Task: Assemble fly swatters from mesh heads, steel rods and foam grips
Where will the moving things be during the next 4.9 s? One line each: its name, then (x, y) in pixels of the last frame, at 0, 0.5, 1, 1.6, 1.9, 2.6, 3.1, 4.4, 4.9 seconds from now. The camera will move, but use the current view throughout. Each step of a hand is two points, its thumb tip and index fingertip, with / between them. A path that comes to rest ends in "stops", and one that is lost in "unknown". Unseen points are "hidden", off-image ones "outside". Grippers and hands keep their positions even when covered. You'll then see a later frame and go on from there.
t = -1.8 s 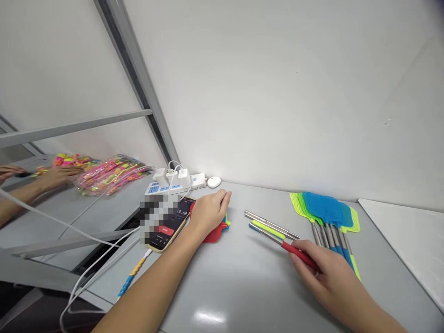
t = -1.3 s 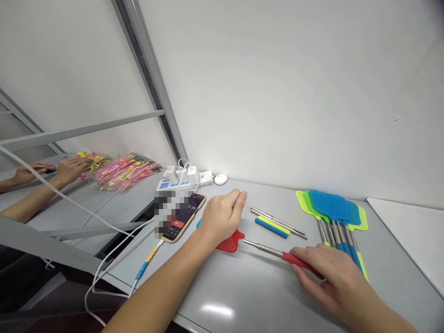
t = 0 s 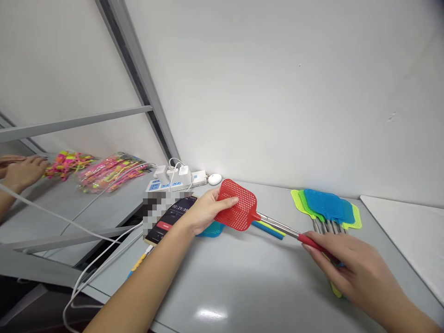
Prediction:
red mesh swatter head: (236, 205) (245, 211) (250, 214) (250, 205) (251, 199) (256, 210) (255, 216) (227, 210) (183, 212)
steel rod with red grip: (302, 238) (315, 236) (317, 236) (318, 236) (317, 237) (315, 259) (314, 259) (308, 251) (334, 288)
left hand: (238, 196)/(241, 198) (251, 207)/(254, 206) (257, 212)/(259, 210) (224, 207)/(228, 183) (255, 218)/(270, 218) (280, 224)/(297, 233) (286, 236)/(291, 236) (296, 239)/(300, 241) (268, 246)/(277, 252)
right hand: (313, 250)/(304, 239) (331, 243)/(314, 231) unknown

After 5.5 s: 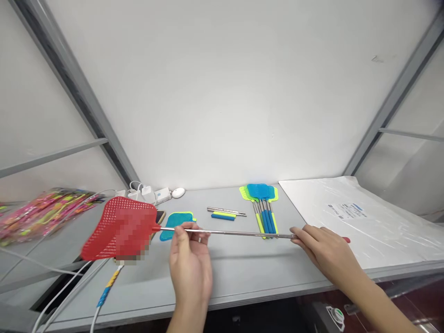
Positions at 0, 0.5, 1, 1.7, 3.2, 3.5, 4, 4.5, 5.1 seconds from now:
red mesh swatter head: (123, 228) (84, 224) (96, 182) (149, 189) (171, 209) (172, 215) (172, 219) (176, 218) (157, 219)
steel rod with red grip: (253, 234) (233, 243) (241, 211) (265, 192) (278, 194) (281, 198) (271, 194) (258, 203) (243, 206)
left hand: (180, 225)/(190, 224) (226, 238)/(244, 241) (199, 199)/(212, 204) (222, 195)/(231, 197) (205, 202)/(214, 204) (188, 204)/(199, 200) (189, 208)/(201, 203) (191, 208)/(205, 200) (169, 212)/(180, 201)
right hand: (295, 239)/(294, 235) (268, 252)/(275, 253) (314, 229)/(325, 234) (272, 199)/(270, 200) (300, 198)/(296, 205) (301, 204)/(296, 211) (267, 203)/(259, 209) (233, 211)/(226, 214) (286, 205)/(278, 208)

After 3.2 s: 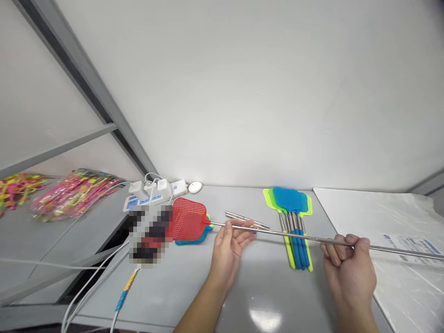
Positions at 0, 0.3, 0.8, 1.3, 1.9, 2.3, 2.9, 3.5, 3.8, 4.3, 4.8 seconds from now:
red mesh swatter head: (187, 220) (188, 228) (189, 235) (195, 233) (173, 232) (194, 237) (203, 220) (244, 189) (270, 181) (295, 198) (294, 198)
steel rod with red grip: (343, 243) (349, 252) (336, 248) (314, 257) (282, 244) (273, 248) (261, 252) (278, 247) (299, 237) (306, 233) (303, 230)
left hand: (228, 220)/(238, 222) (207, 220)/(219, 212) (208, 226)/(222, 216) (211, 228)/(227, 214) (185, 226)/(198, 210) (212, 233)/(222, 215) (222, 221)/(237, 213) (263, 201)/(277, 211) (293, 215)/(302, 221) (301, 271)/(300, 251) (300, 271)/(300, 245)
right hand: (362, 238)/(352, 244) (360, 244)/(350, 251) (311, 236)/(298, 243) (264, 240)/(253, 239) (335, 241)/(324, 242) (293, 245)/(278, 244) (275, 261)/(276, 257) (281, 265)/(278, 264) (303, 254)/(296, 256) (306, 241)/(307, 243) (300, 246)/(301, 235)

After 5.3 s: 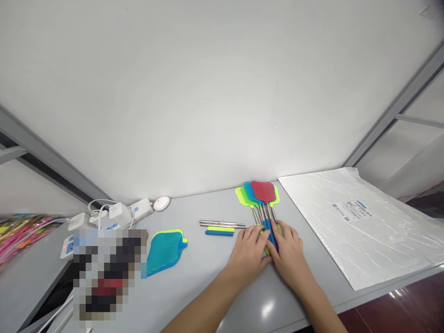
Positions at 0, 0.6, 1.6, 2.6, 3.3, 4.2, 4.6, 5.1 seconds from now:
steel telescopic rod: (221, 225) (221, 225) (221, 225) (218, 230) (257, 245) (257, 269) (246, 276) (237, 295)
blue foam grip: (219, 233) (219, 233) (219, 233) (212, 245) (217, 252) (218, 274) (207, 283) (206, 298)
left hand: (273, 256)/(273, 233) (275, 257)/(272, 235) (228, 242)/(228, 238) (215, 249)/(215, 242) (219, 251)/(221, 251) (215, 267)/(217, 278) (209, 269)/(211, 285) (211, 276)/(217, 278)
right hand: (269, 239)/(270, 220) (269, 240)/(270, 221) (259, 241)/(256, 229) (228, 223)/(230, 224) (270, 248)/(270, 246) (269, 266)/(268, 264) (264, 274)/(262, 272) (243, 292)/(242, 289)

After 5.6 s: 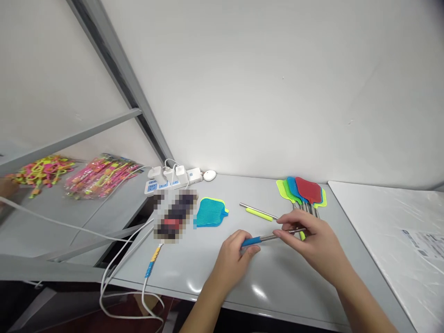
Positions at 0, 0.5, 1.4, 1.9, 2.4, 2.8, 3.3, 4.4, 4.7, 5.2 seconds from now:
steel telescopic rod: (279, 235) (255, 218) (255, 212) (256, 214) (257, 215) (257, 217) (263, 216) (246, 227) (247, 227) (253, 220)
blue foam grip: (249, 242) (248, 232) (251, 224) (252, 224) (252, 226) (253, 228) (254, 228) hidden hidden hidden
blue mesh swatter head: (210, 213) (210, 213) (210, 213) (210, 213) (210, 213) (210, 213) (214, 215) (227, 235) (220, 231) (214, 208)
left hand: (256, 243)/(254, 248) (249, 238)/(250, 225) (250, 239)/(253, 230) (249, 238)/(252, 229) (249, 238)/(252, 228) (243, 235)/(247, 227) (219, 227)/(217, 214) (227, 241)/(214, 222) (219, 237)/(211, 225) (226, 210)/(227, 207)
right hand: (278, 230)/(280, 225) (256, 205)/(250, 219) (256, 203)/(256, 217) (254, 206)/(252, 219) (256, 205)/(255, 219) (253, 209)/(253, 223) (259, 207)/(253, 210) (235, 238)/(241, 227) (234, 226)/(244, 231) (244, 217)/(238, 218)

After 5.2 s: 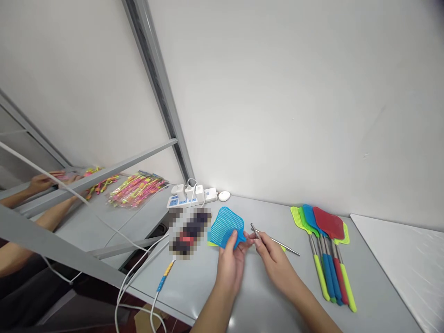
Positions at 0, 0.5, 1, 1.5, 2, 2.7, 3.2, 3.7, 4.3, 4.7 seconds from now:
steel telescopic rod: (264, 244) (265, 247) (265, 248) (267, 246) (271, 246) (274, 249) (268, 242) (263, 252) (277, 247) (288, 265)
blue foam grip: hidden hidden hidden hidden hidden hidden (275, 249) (276, 271) (284, 254) hidden
blue mesh swatter head: (227, 228) (235, 212) (232, 211) (236, 208) (235, 210) (241, 208) (231, 210) (233, 205) (238, 214) (243, 225)
left hand: (238, 231)/(239, 228) (246, 220)/(244, 219) (244, 221)/(243, 221) (246, 221)/(250, 221) (249, 223)/(252, 221) (252, 223)/(255, 224) (241, 217)/(244, 216) (242, 217)/(249, 221) (258, 230)/(264, 229) (266, 243)/(271, 240)
right hand: (256, 240)/(249, 241) (258, 243)/(251, 237) (259, 243)/(254, 238) (261, 241)/(254, 235) (264, 239)/(258, 233) (262, 241)/(260, 246) (265, 241)/(263, 250) (260, 245)/(258, 259) (268, 244)/(264, 242) (275, 253)/(265, 244)

